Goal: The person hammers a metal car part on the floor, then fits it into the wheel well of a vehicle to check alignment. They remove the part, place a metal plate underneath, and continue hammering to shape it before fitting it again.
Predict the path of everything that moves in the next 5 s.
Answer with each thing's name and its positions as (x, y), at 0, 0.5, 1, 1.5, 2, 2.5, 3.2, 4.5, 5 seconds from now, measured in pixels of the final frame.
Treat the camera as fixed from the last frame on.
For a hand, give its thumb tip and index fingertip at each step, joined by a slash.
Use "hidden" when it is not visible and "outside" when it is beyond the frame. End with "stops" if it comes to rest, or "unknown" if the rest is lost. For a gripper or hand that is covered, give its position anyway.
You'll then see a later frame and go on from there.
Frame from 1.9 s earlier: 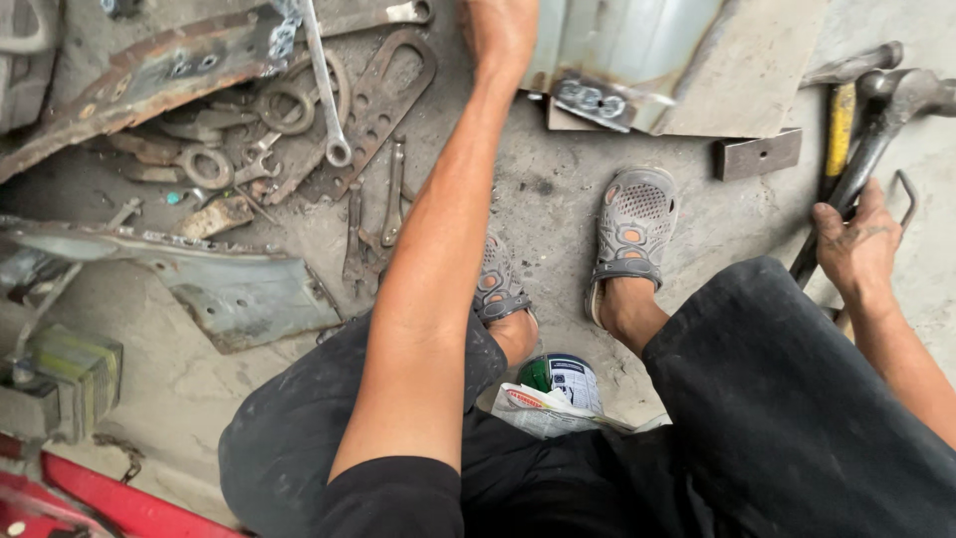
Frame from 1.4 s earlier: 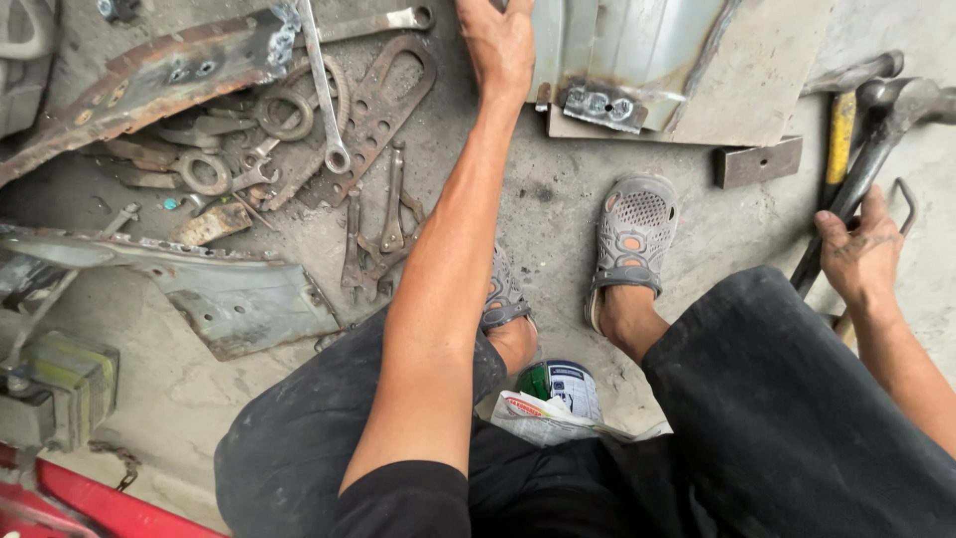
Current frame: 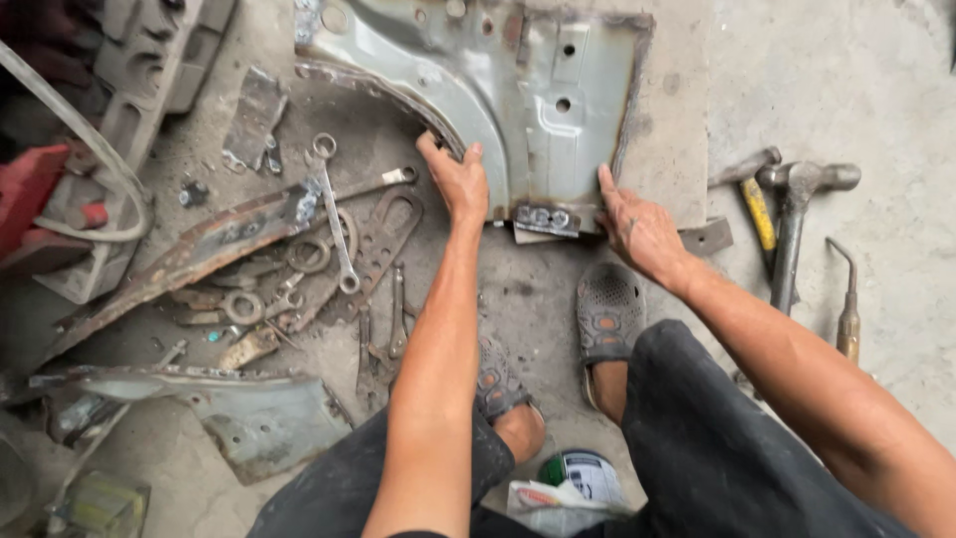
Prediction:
curved grey sheet-metal car panel: (500, 97) (497, 79) (523, 116) (513, 149) (499, 77) (505, 81) (505, 102) (522, 125) (487, 57)
flat rectangular metal plate: (665, 120) (669, 113) (684, 132) (623, 143) (635, 154) (634, 173) (652, 150) stops
left hand: (476, 141)/(435, 124) (467, 124)/(442, 109) (507, 155)/(477, 146) (491, 186)/(469, 174) (476, 118)/(449, 105) (519, 188)/(469, 133) (500, 217)/(481, 201) (478, 125)/(440, 96) (468, 90)/(408, 80)
right hand: (593, 213)/(600, 151) (664, 156)/(718, 96) (669, 197)/(702, 149) (669, 252)/(698, 209) (672, 257)/(699, 213) (687, 277)/(704, 237) (709, 398)/(673, 322) (631, 292)/(615, 252) (632, 280)/(617, 240)

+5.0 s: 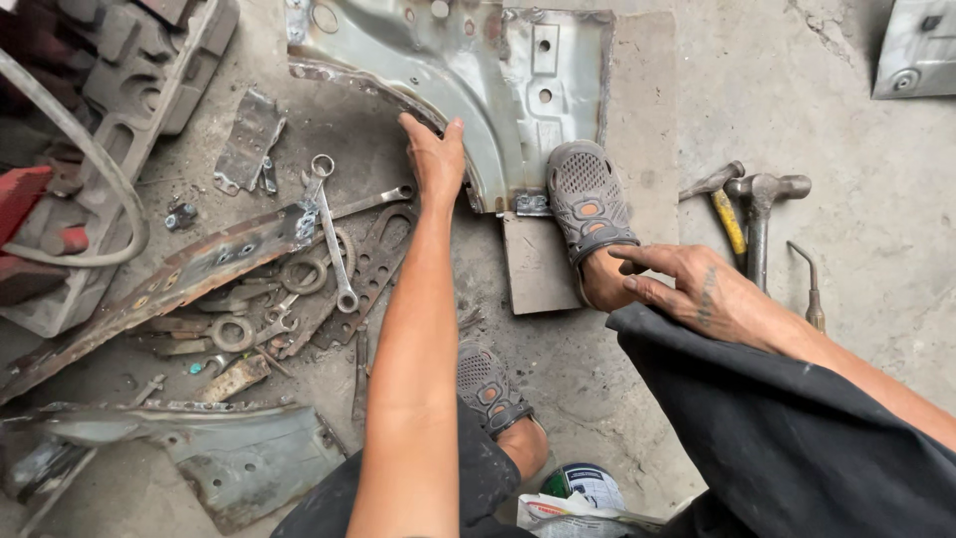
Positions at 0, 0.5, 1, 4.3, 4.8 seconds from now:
ball-peen hammer with steel handle: (759, 235) (759, 235) (759, 235) (647, 125) (628, 126)
left hand: (458, 117)/(399, 108) (471, 137)/(417, 124) (474, 143)/(416, 128) unknown
right hand: (628, 282)/(610, 247) (650, 262)/(641, 231) (719, 245)/(737, 212) (644, 174)/(660, 168) (625, 163)/(642, 150)

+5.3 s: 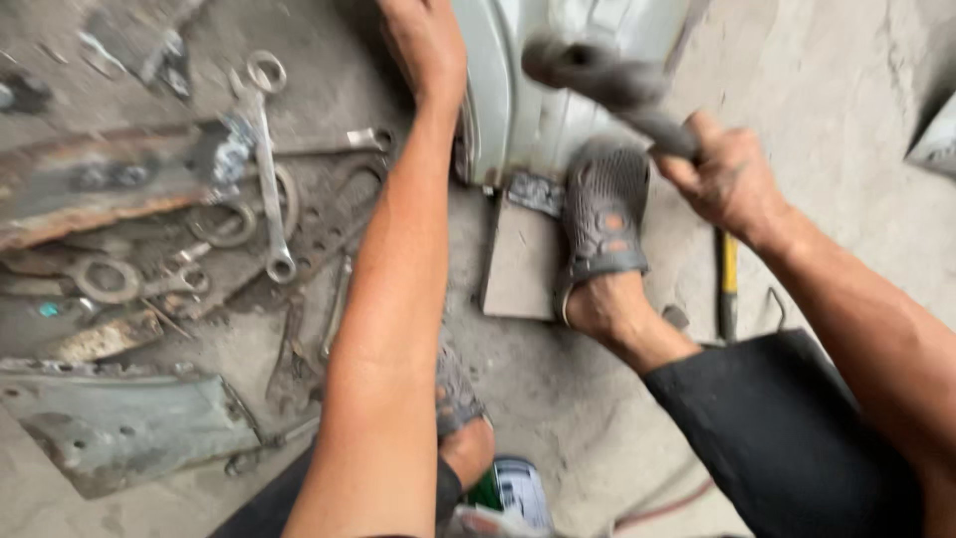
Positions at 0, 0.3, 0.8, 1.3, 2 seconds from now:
curved grey sheet-metal car panel: (520, 82) (527, 70) (524, 56) (521, 41) (530, 39)
ball-peen hammer with steel handle: (642, 112) (680, 69) (685, 53) (622, 59) (682, 33)
right hand: (661, 155)/(694, 158) (681, 147)/(716, 148) (666, 117)/(701, 127) (647, 104)/(686, 109) (669, 87)/(695, 99)

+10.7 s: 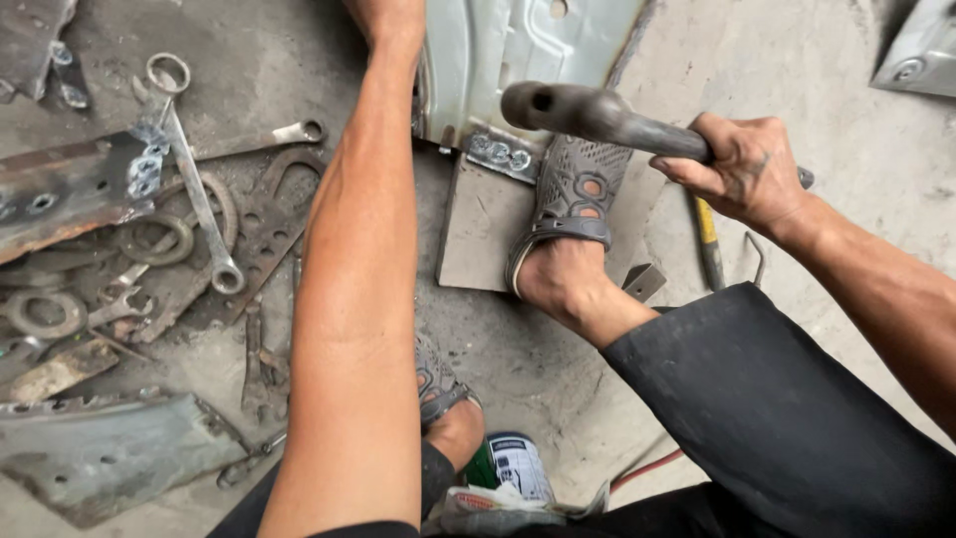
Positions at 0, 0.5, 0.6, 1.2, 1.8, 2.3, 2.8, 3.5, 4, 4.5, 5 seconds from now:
curved grey sheet-metal car panel: hidden hidden hidden outside (516, 137) outside hidden hidden hidden hidden hidden
ball-peen hammer with steel handle: (635, 131) (635, 112) (636, 111) (757, 231) (806, 368) (806, 368) hidden hidden hidden hidden hidden
right hand: (653, 161)/(695, 150) (646, 142)/(691, 130) (635, 135)/(680, 123) (754, 281)/(772, 280) (929, 291)/outside unknown

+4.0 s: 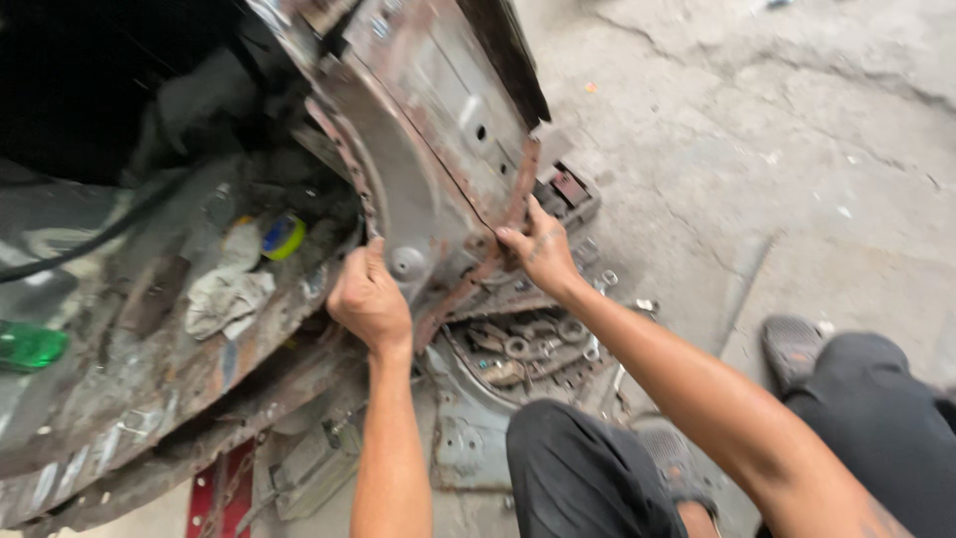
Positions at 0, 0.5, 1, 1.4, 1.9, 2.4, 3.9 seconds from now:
left hand: (376, 237)/(374, 253) (363, 266)/(364, 240) (361, 253)/(357, 224) (362, 260)/(363, 226) (370, 242)/(362, 222) (368, 242)/(362, 228) (370, 249)/(359, 232)
right hand: (501, 230)/(509, 200) (499, 229)/(531, 184) (497, 225)/(514, 185) (494, 226)/(499, 183) (469, 238)/(478, 186) (471, 237)/(467, 180) (473, 249)/(479, 197)

